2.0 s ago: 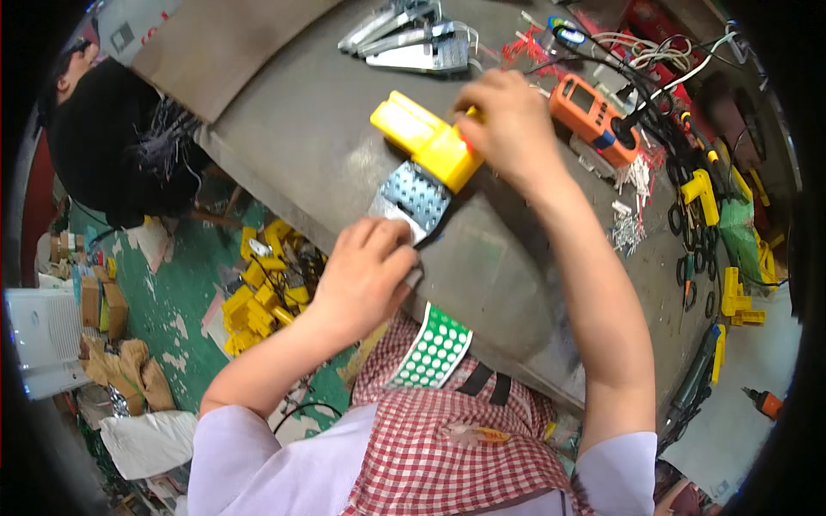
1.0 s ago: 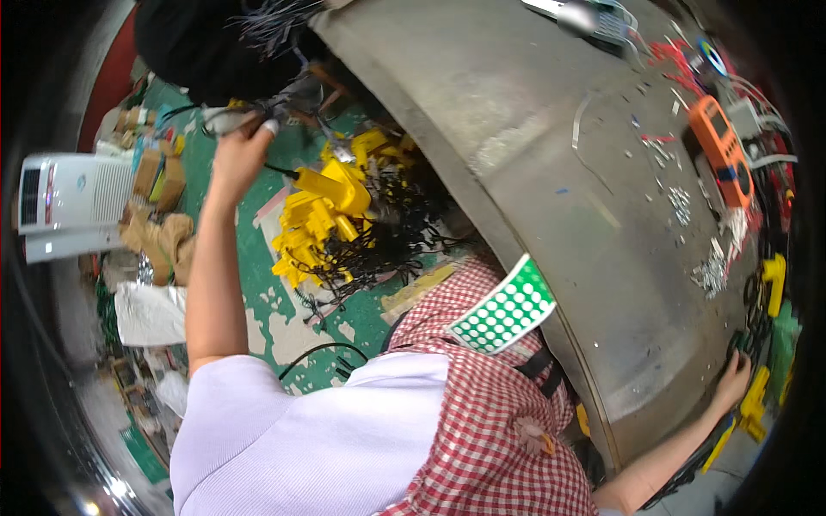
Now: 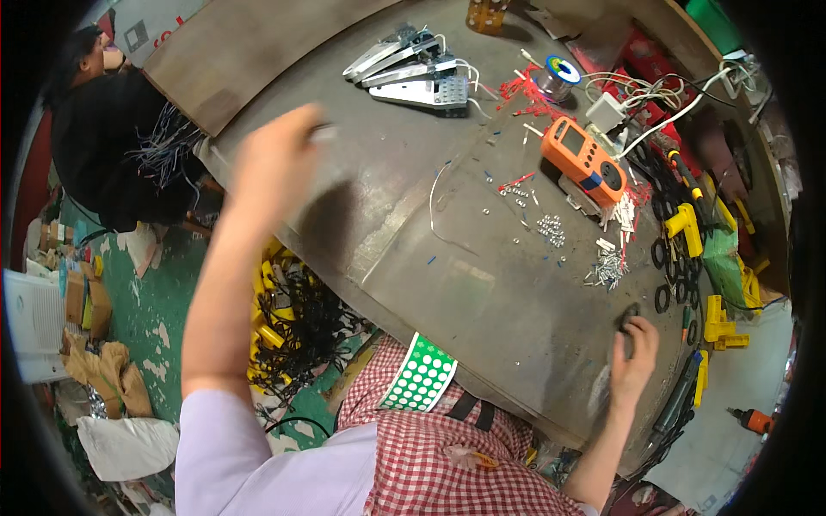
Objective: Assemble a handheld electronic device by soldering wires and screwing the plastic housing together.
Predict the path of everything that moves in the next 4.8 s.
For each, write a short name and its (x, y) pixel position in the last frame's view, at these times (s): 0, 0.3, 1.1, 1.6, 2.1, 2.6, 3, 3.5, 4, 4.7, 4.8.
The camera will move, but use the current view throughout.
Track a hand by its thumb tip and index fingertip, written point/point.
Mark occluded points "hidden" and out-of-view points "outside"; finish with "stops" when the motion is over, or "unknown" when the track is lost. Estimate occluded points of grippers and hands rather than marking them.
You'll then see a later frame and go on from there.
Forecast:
metal heating plate with perforated guard: (423, 92) (418, 91) (563, 323) (550, 328) (544, 350) (550, 353) (559, 358) stops
black ring gasket: (629, 322) (587, 366) (609, 381) (598, 402) (586, 370) stops
yellow plastic housing half: (701, 377) (701, 377) (701, 377) (701, 377) (701, 377) (727, 368) (583, 285) (543, 249) (591, 279) (625, 330) (640, 322)
long brass screws: hidden hidden hidden hidden hidden hidden (666, 258) (658, 235) (632, 293) (650, 373) (674, 367)
left hand: (315, 140)/(320, 124) (395, 100)/(422, 73) (562, 378)/(583, 352) (550, 375)/(563, 376) (541, 384)/(591, 342) (559, 391)/(603, 345) (578, 300)/(574, 279) (533, 278)/(524, 240) (585, 306)/(568, 244) (616, 359)/(634, 297) (634, 355)/(636, 304)
right hand: (621, 338)/(629, 328) (580, 390)/(588, 380) (592, 393)/(622, 370) (567, 419)/(605, 392) (567, 381)/(624, 346) (706, 385)/(719, 379) (665, 278)/(663, 275) (661, 235)/(668, 231) (636, 316)/(642, 297) (640, 358)/(661, 337) (661, 371)/(683, 355)

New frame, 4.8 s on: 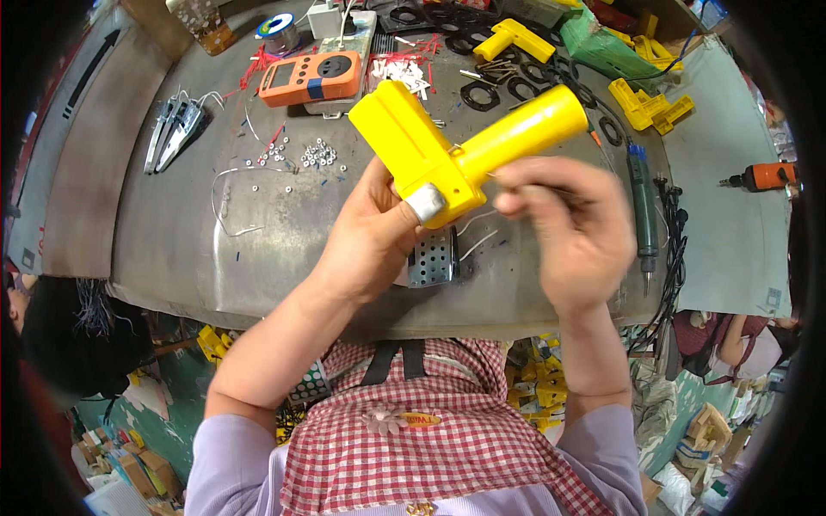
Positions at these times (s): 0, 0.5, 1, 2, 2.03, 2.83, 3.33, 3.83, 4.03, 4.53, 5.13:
metal heating plate with perforated guard: (413, 261) (413, 261) (413, 261) (386, 256) (388, 257) (360, 273) (350, 273) (360, 269) stops
black ring gasket: (454, 255) (454, 255) (454, 255) hidden hidden (417, 279) (404, 278) (420, 270) stops
yellow plastic housing half: (445, 161) (450, 167) (462, 160) (482, 238) (481, 238) (462, 263) (449, 262) (461, 255) (461, 255) (456, 257) (462, 253)
long brass screws: (501, 178) (539, 194) (490, 211) hidden hidden hidden hidden hidden hidden hidden hidden
dark green electric screwdriver: (643, 210) (643, 210) (643, 210) (643, 210) (643, 210) (652, 225) (583, 250) (585, 254) (582, 253) (580, 256) (589, 250)
small metal nut: hidden hidden hidden hidden hidden hidden hidden hidden (354, 186) (404, 256) (412, 247)
left hand: (448, 202)/(437, 146) (455, 213)/(438, 163) (459, 202)/(420, 140) (456, 287)/(454, 221) (452, 287)/(450, 222) (421, 306)/(417, 243) (416, 305)/(411, 241) (339, 178)/(343, 164) (346, 201)/(348, 188) (386, 261)/(381, 254) (394, 263)/(396, 246)
right hand: (508, 196)/(516, 154) (543, 192)/(535, 156) (498, 216)/(512, 190) (517, 277)/(505, 234) (513, 278)/(503, 234) (645, 213)/(646, 193) (635, 238)/(617, 208) (635, 244)/(618, 211) (635, 244)/(618, 211) (631, 245)/(615, 219) (638, 236)/(624, 212)

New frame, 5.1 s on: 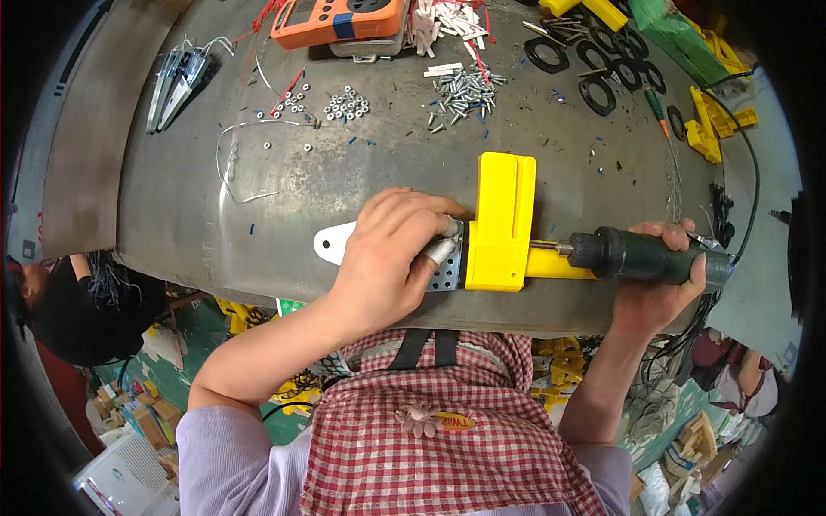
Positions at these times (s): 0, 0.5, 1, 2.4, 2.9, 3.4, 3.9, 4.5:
metal heating plate with perforated guard: (391, 250) (398, 248) (393, 239) (388, 233) (389, 229) (379, 225) (364, 255) (364, 255)
black ring gasket: (463, 257) (472, 252) (463, 240) (456, 245) (448, 255) (440, 265) (432, 276) (432, 276)
yellow plastic housing half: (515, 241) (519, 235) (511, 231) (503, 228) (504, 230) (470, 202) (478, 287) (478, 287)
dark green electric screwdriver: (647, 257) (653, 257) (645, 290) (640, 297) (643, 298) (702, 223) stops
black power cord: hidden hidden hidden hidden hidden (721, 256) (729, 278) (754, 230)
left hand: (434, 245)/(440, 228) (440, 238)/(453, 217) (457, 262)/(453, 172) (424, 272)/(426, 256) (427, 279)/(440, 263) (385, 250)/(376, 201) (416, 228)/(430, 189) (634, 354)/(665, 258)
right hand: (702, 260)/(691, 227) (709, 261)/(699, 225) (698, 292)/(689, 253) (691, 296)/(681, 259) (690, 296)/(683, 264) (705, 206)/(706, 206) (739, 268)/(731, 269) (769, 220)/(764, 205)

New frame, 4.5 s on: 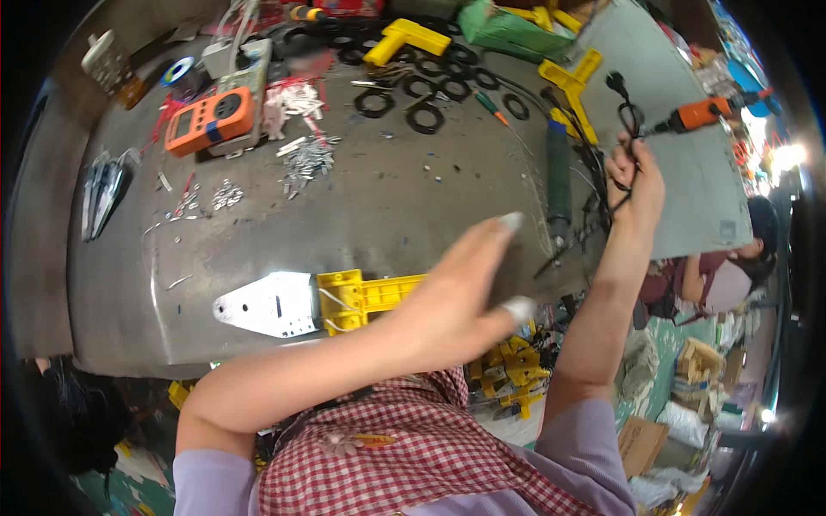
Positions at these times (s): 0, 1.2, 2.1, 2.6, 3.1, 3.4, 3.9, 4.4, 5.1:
black power cord: (625, 161) (502, 157) (487, 162) (482, 161) (483, 161) (494, 163) (501, 165) (500, 167) (493, 165)
white insulating sleeve: hidden (304, 173) (330, 216) (344, 230) (369, 204) (382, 245) (386, 257) (372, 266) hidden
white insulating sleeve: hidden (300, 176) (317, 216) (333, 227) (328, 208) hidden hidden hidden (374, 242)
left hand: (526, 312)/(518, 221) (304, 186)/(300, 166) (336, 227)/(331, 204) (350, 245)/(350, 220) (333, 217)/(331, 191) (338, 221)/(336, 202) (336, 228)/(335, 212) (338, 234)/(335, 216) (352, 247)/(351, 226)
right hand: (642, 146)/(633, 136) (377, 200)/(379, 200) (366, 229)/(379, 222) (372, 239)/(360, 195) (404, 206)/(392, 198) (384, 213)/(384, 236) (381, 225)/(377, 225) (375, 236)/(380, 228) (392, 238)/(385, 229)

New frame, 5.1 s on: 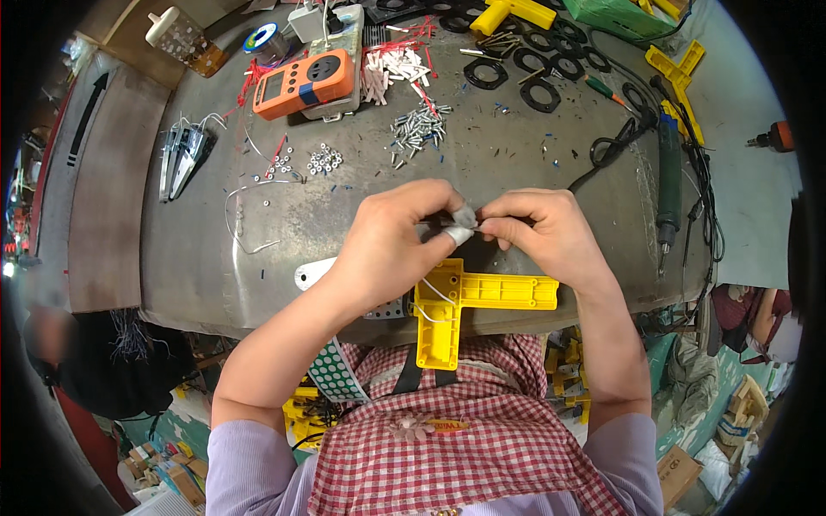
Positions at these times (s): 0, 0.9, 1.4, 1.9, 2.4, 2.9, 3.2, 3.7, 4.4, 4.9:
black power cord: (604, 154) (595, 151) (610, 152) (609, 160) (581, 165) (575, 169) (573, 174) (584, 138) (573, 165) (561, 171)
red wire with indicator light: (279, 150) (274, 158) (345, 171) (460, 210) (410, 250) (419, 290) (421, 279) (410, 261) (400, 244) (405, 238)
left hand: (446, 231)/(445, 208) (256, 178)/(255, 165) (319, 201)/(314, 191) (454, 215)/(455, 178) (421, 242)/(415, 228) (439, 270)/(428, 252) (437, 265)/(430, 254) (424, 262)/(421, 251) (414, 245)/(409, 222) (413, 242)/(403, 204)
right hand: (489, 224)/(481, 214) (484, 208)/(482, 211) (475, 206)/(476, 198) (480, 196)/(484, 196) (470, 261)/(468, 253) (464, 258)/(470, 248) (465, 259)/(468, 248) (511, 208)/(516, 193) (463, 228)/(470, 225) (456, 215)/(453, 212)

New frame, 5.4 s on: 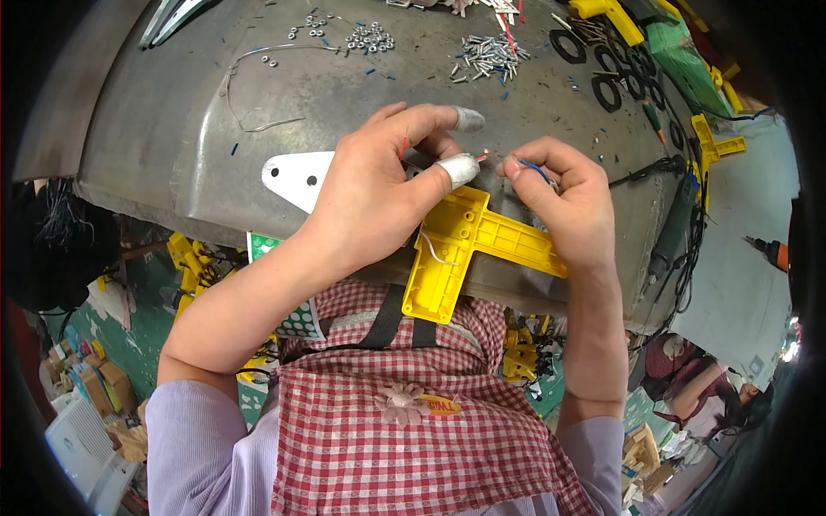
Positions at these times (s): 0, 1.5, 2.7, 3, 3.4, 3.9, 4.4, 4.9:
yellow plastic housing half: (466, 237) (466, 237) (466, 237) (466, 237) (458, 236) (461, 237) (465, 235) (470, 220)
black power cord: (641, 172) (639, 166) (628, 155) (628, 158) (630, 166) stops
red wire with indicator light: (452, 157) (433, 160) (419, 150) (432, 140) (464, 162) stops
left hand: (460, 167)/(458, 127) (458, 168)/(457, 86) (443, 168)/(437, 85) (407, 195)/(427, 179) (421, 191)/(441, 180) (447, 221)/(473, 195) (452, 234)/(469, 220) (436, 237)/(466, 213)
right hand: (507, 167)/(505, 169) (490, 172)/(497, 142) (483, 169)/(486, 155) (478, 150)/(483, 133) (454, 262)/(462, 245) (488, 236)/(502, 223) (487, 233)/(501, 222) (534, 185)/(546, 135)

